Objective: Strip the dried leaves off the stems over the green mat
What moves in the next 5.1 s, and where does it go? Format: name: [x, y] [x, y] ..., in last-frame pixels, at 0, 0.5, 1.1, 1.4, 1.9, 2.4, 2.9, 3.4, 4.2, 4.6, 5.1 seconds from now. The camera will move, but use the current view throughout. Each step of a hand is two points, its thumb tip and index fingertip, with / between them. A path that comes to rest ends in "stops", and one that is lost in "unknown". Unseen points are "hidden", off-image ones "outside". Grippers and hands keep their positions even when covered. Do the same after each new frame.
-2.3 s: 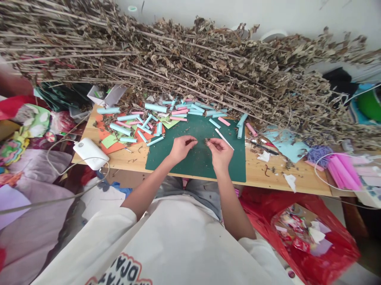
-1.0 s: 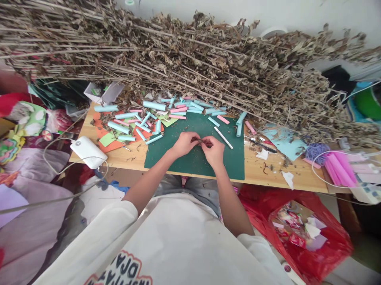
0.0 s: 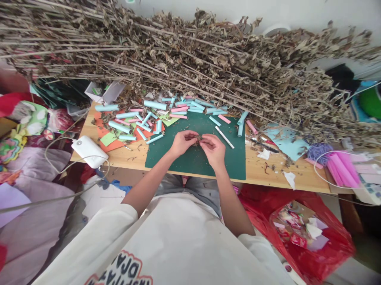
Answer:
left hand: [199, 140]/[199, 136] [200, 142]/[199, 139] [200, 140]/[199, 137] [200, 143]/[200, 139] [199, 141]/[200, 138] [196, 138]/[196, 136] [195, 140]/[196, 139] [200, 142]/[203, 139] [191, 137]/[195, 132] [186, 132]/[189, 127] [191, 133]/[196, 131]
right hand: [201, 143]/[201, 137] [200, 142]/[198, 141] [202, 141]/[201, 138] [201, 143]/[200, 139] [201, 142]/[200, 137] [204, 139]/[205, 138] [204, 140]/[203, 138] [203, 140]/[203, 138] [208, 138]/[205, 136] stops

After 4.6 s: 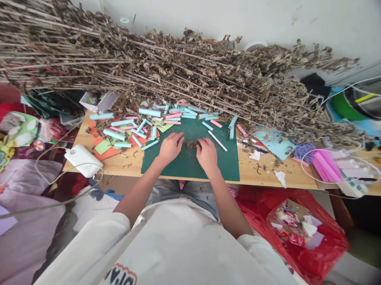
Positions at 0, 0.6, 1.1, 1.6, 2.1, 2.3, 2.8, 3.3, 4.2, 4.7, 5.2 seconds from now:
clump of dried leaves: [191, 143] [192, 144] [194, 143] [189, 141] [190, 141] [197, 144] [200, 139] [199, 142] [194, 145] [189, 145] [189, 145]
light blue paper tube: [150, 145] [150, 145] [150, 145] [150, 145] [150, 145] [157, 145] [177, 145] [185, 150] stops
left hand: [180, 137]/[183, 133] [186, 138]/[190, 136] [185, 141]/[191, 141] [185, 145]/[191, 140] [181, 145]/[186, 133] [161, 145]/[163, 139] [178, 147]/[177, 145] [188, 151]/[188, 148] [190, 151]/[192, 147] stops
right hand: [199, 145]/[196, 140] [201, 143]/[196, 139] [198, 143]/[195, 141] [193, 144]/[190, 141] [193, 145]/[190, 140] [196, 142]/[192, 140] [200, 140]/[202, 135] [202, 142]/[202, 139] [196, 145]/[197, 144] [193, 148]/[189, 147] [194, 149]/[190, 148]

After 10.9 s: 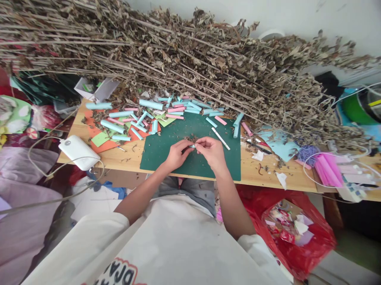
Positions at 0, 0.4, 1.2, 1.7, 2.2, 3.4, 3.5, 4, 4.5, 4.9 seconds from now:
white pen: [221, 139] [221, 139] [223, 136] [214, 146] [210, 153] [198, 142] stops
right hand: [195, 144]/[196, 145] [198, 145]/[196, 146] [227, 145]/[226, 142] [215, 147]/[213, 144] [212, 155]/[209, 152] [196, 140]/[194, 143] [196, 139]/[195, 142] stops

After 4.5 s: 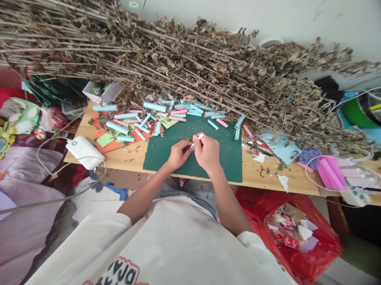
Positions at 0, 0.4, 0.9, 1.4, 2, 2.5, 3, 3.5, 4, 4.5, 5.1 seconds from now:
white pen: [198, 139] [200, 140] [217, 145] [221, 148] [210, 152] [203, 149] [202, 144] [201, 145] hidden hidden hidden
left hand: [194, 148]/[194, 147] [194, 148]/[195, 147] [195, 149]/[194, 147] [193, 151]/[192, 150] [194, 152]/[190, 151] [194, 152]/[190, 150] [194, 153]/[193, 150] [194, 151]/[192, 151] [191, 151]/[189, 154] stops
right hand: [196, 137]/[195, 144] [198, 138]/[196, 145] [221, 142]/[212, 145] [227, 146]/[218, 148] [214, 150]/[207, 153] [202, 146]/[198, 150] [202, 140]/[200, 146] [209, 135]/[199, 146] [196, 131]/[196, 147] [194, 133]/[196, 147] [192, 134]/[195, 147]

